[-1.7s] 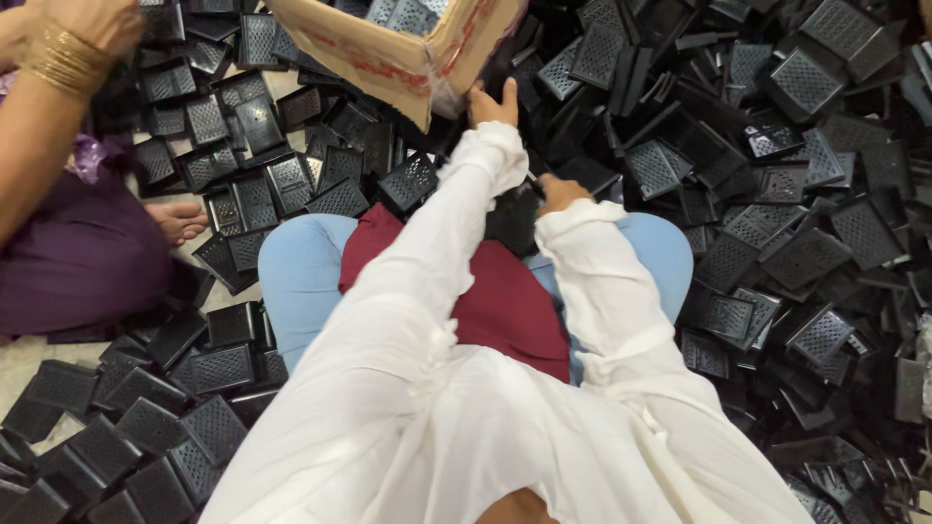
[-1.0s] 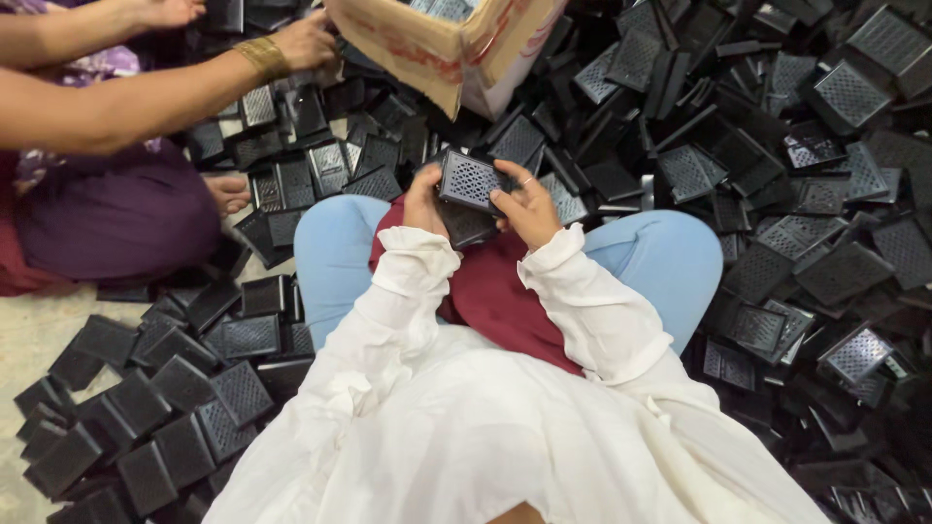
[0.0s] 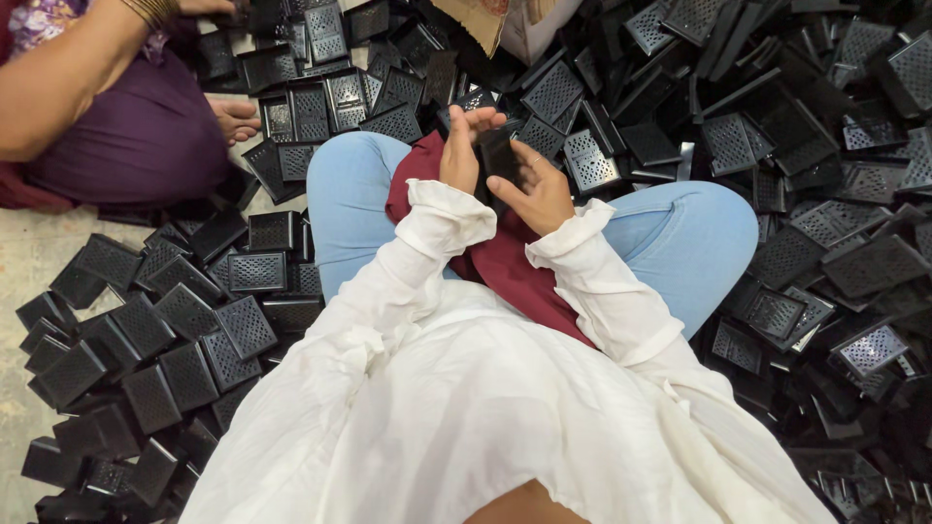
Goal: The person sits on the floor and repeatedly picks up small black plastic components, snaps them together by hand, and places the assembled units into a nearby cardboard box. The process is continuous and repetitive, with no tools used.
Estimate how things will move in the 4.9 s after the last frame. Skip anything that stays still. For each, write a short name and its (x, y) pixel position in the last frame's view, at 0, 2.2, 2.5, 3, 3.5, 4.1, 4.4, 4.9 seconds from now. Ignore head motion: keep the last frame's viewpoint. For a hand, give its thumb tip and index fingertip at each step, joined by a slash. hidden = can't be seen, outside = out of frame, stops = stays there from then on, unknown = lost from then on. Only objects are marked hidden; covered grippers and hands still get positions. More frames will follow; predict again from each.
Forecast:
black plastic case half: hidden hidden (546, 84) (462, 162) (503, 171) (505, 151) (491, 152) (537, 140)
black perforated plastic cover: hidden hidden hidden hidden (525, 168) (517, 155) (502, 160) (539, 138)
right hand: (494, 186)/(512, 144) (601, 56)/(618, 39) (550, 122)/(555, 110) (591, 114)/(602, 106) (513, 185)/(524, 151) (499, 191)/(517, 148) (522, 178)/(527, 144) (564, 152)/(569, 127)

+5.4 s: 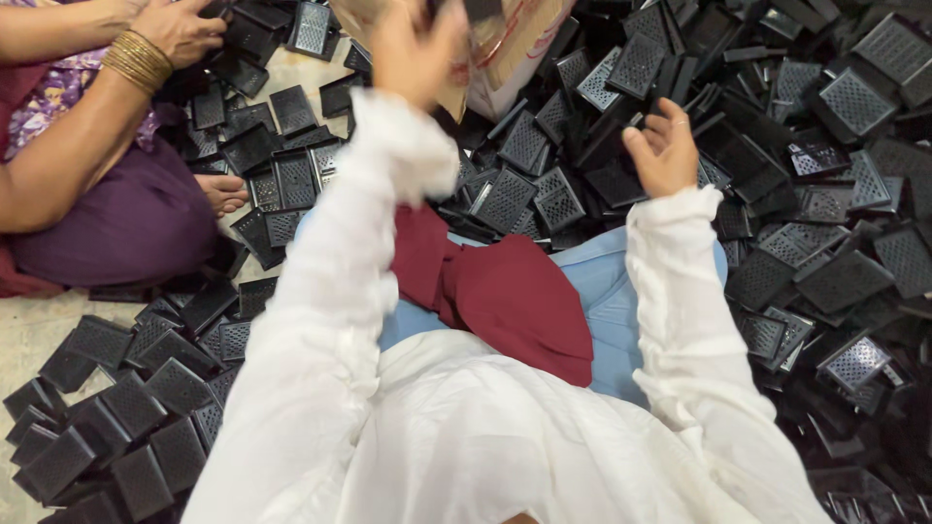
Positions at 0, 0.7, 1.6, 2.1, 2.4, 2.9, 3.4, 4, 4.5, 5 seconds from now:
black plastic case half: hidden (608, 78) (465, 235) (356, 208) (452, 227) (474, 207) (476, 218) (469, 202) (515, 213) hidden
black perforated plastic cover: hidden hidden hidden hidden (520, 144) (491, 200) (484, 222) (475, 214) (512, 217) hidden
black plastic case half: hidden hidden (618, 83) (608, 90) (601, 94) stops
left hand: (459, 51)/(448, 50) (498, 193)/(497, 186) (449, 197)/(466, 189) (322, 183)/(313, 141) (455, 182)/(454, 182) (459, 176)/(475, 182) (463, 179)/(471, 169) (468, 188)/(465, 160) (504, 240)/(499, 221) (461, 38)/(461, 41)
right hand: (626, 138)/(654, 107) (600, 110)/(603, 64) (534, 120)/(543, 101) (552, 103)/(566, 86) (540, 139)/(538, 120) (481, 230)/(498, 194) (475, 247)/(484, 203) (505, 225)/(497, 201) (532, 192)/(529, 174) (622, 146)/(640, 132)

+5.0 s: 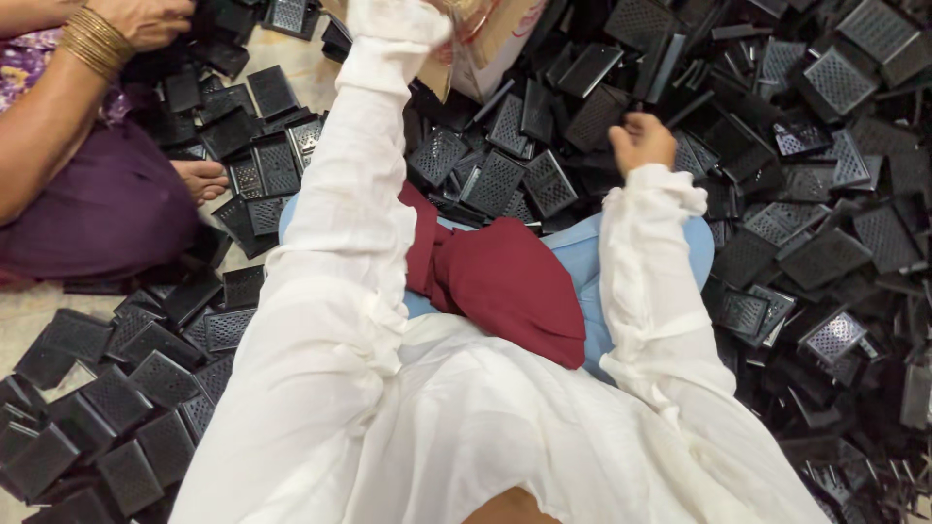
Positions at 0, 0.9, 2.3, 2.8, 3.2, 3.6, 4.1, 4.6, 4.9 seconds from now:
black perforated plastic cover: hidden hidden (762, 114) (750, 116) (670, 94) (508, 157) (489, 176) (493, 174) (479, 179)
black plastic case half: hidden hidden hidden hidden (542, 96) (495, 165) (476, 180) (483, 174) (468, 174)
left hand: (446, 8)/(445, 13) (440, 178)/(435, 168) (605, 158)/(617, 139) (620, 174)/(635, 163) (512, 97)/(518, 77) (490, 148)/(496, 134) (444, 136)/(468, 128) (470, 150)/(479, 138) (461, 142)/(466, 131)
right hand: (609, 123)/(627, 108) (510, 141)/(537, 126) (759, 118)/(758, 120) (740, 121)/(747, 123) (654, 129)/(677, 102) (509, 191)/(517, 155) (488, 208)/(496, 171) (483, 214)/(496, 174) (503, 201)/(501, 175)

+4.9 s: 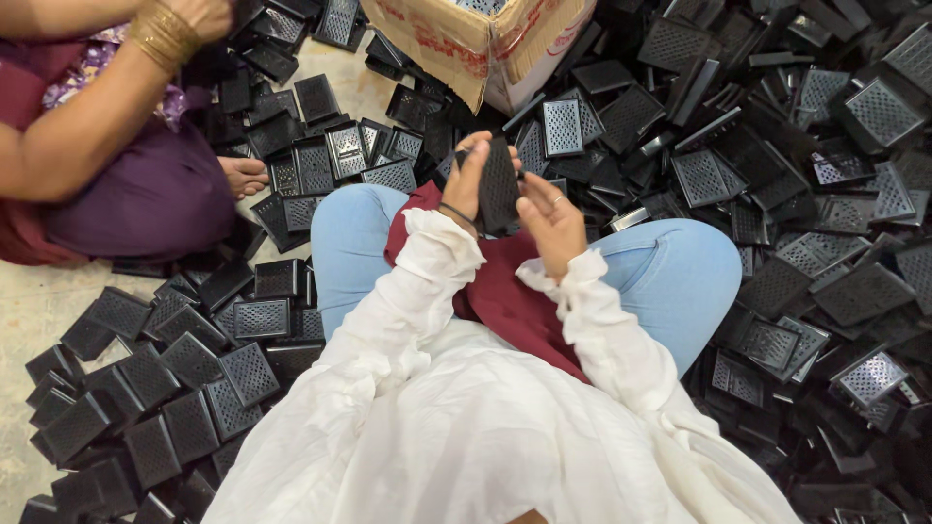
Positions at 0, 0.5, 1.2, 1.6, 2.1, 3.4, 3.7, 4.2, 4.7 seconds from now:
black perforated plastic cover: (498, 186) (508, 166) (525, 182) (503, 74) hidden hidden hidden hidden hidden
black plastic case half: (488, 180) (505, 166) (524, 182) (502, 74) hidden hidden hidden hidden hidden
black plastic case half: hidden hidden hidden hidden hidden hidden hidden (512, 202) (459, 197)
left hand: (483, 149)/(489, 139) (498, 175)/(495, 160) (510, 209)/(508, 184) (490, 105)/(471, 74) (462, 27)/(438, 2) (638, 42)/outside (638, 50)/(635, 25) (495, 158)/(497, 151) (458, 170)/(456, 154)
right hand: (520, 208)/(520, 183) (532, 200)/(526, 188) (551, 174)/(547, 159) (582, 201)/(596, 174) (606, 370)/(616, 347) (589, 181)/(582, 147) (577, 185)/(564, 164) (551, 172)/(557, 161) (503, 233)/(511, 206)

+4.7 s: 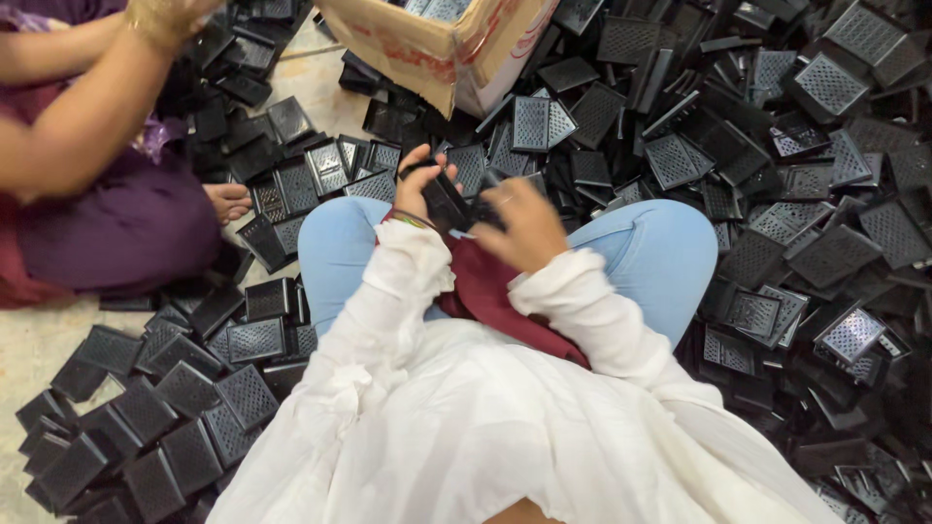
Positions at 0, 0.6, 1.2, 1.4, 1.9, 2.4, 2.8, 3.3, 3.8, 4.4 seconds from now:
black plastic case half: (441, 196) (466, 200) (467, 204) (464, 206) (478, 187) hidden hidden hidden hidden hidden
black perforated plastic cover: (499, 201) (474, 177) (475, 201) (474, 209) (481, 188) hidden hidden hidden hidden hidden
black plastic case half: hidden hidden hidden hidden hidden hidden hidden (528, 153) (421, 203) (442, 205)
left hand: (438, 170)/(435, 156) (467, 185)/(467, 193) (440, 172)/(462, 168) (467, 178)/(460, 166) (483, 171)/(469, 161) (426, 6)/outside (478, 228)/(476, 214) (476, 159)/(482, 157) (391, 166)/(410, 160) (430, 172)/(428, 158)
right hand: (486, 224)/(491, 197) (474, 217)/(496, 183) (466, 239)/(474, 197) (463, 245)/(471, 198) (505, 211)/(505, 193) (640, 98)/(659, 88) (611, 81)/(639, 34) (550, 120)/(546, 107) (518, 162)/(526, 145) (554, 149)/(565, 138)

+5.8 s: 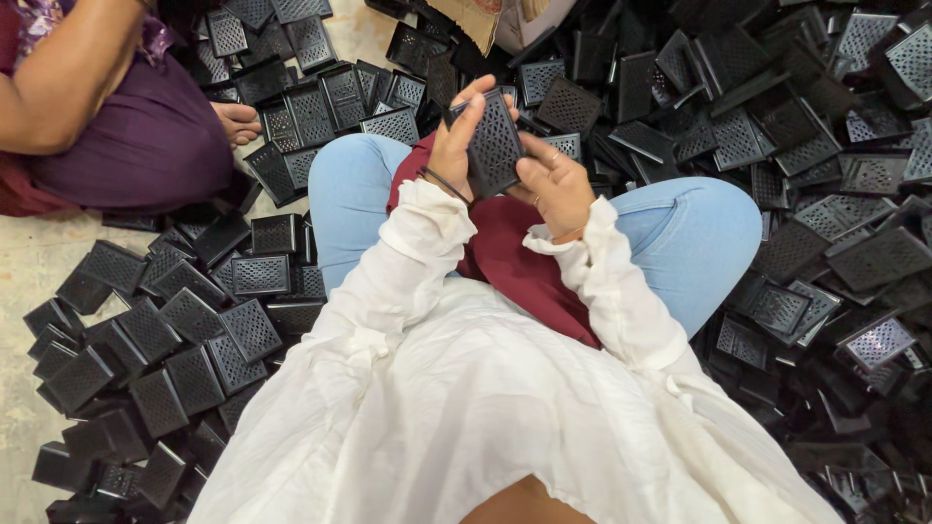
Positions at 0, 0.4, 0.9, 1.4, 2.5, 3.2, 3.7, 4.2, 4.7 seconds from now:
black plastic case half: (482, 138) (497, 138) (495, 158) (497, 157) (496, 152) (518, 117) (550, 96) hidden hidden
black perforated plastic cover: (494, 144) (501, 138) (513, 158) (507, 157) (504, 155) (520, 117) (553, 96) hidden hidden
left hand: (474, 105)/(489, 85) (476, 124)/(508, 118) (479, 126)/(484, 106) (473, 126)/(503, 117) (511, 140)/(504, 120) (509, 146)/(509, 127) (525, 120)/(519, 124) (489, 45)/(469, 24) (438, 112)/(427, 92)
right hand: (523, 165)/(519, 137) (535, 166)/(531, 145) (497, 191)/(521, 137) (496, 190)/(513, 147) (493, 199)/(508, 154) (541, 155)/(538, 137) (604, 106)/(603, 93) (499, 135)/(516, 136) (520, 127)/(536, 98)

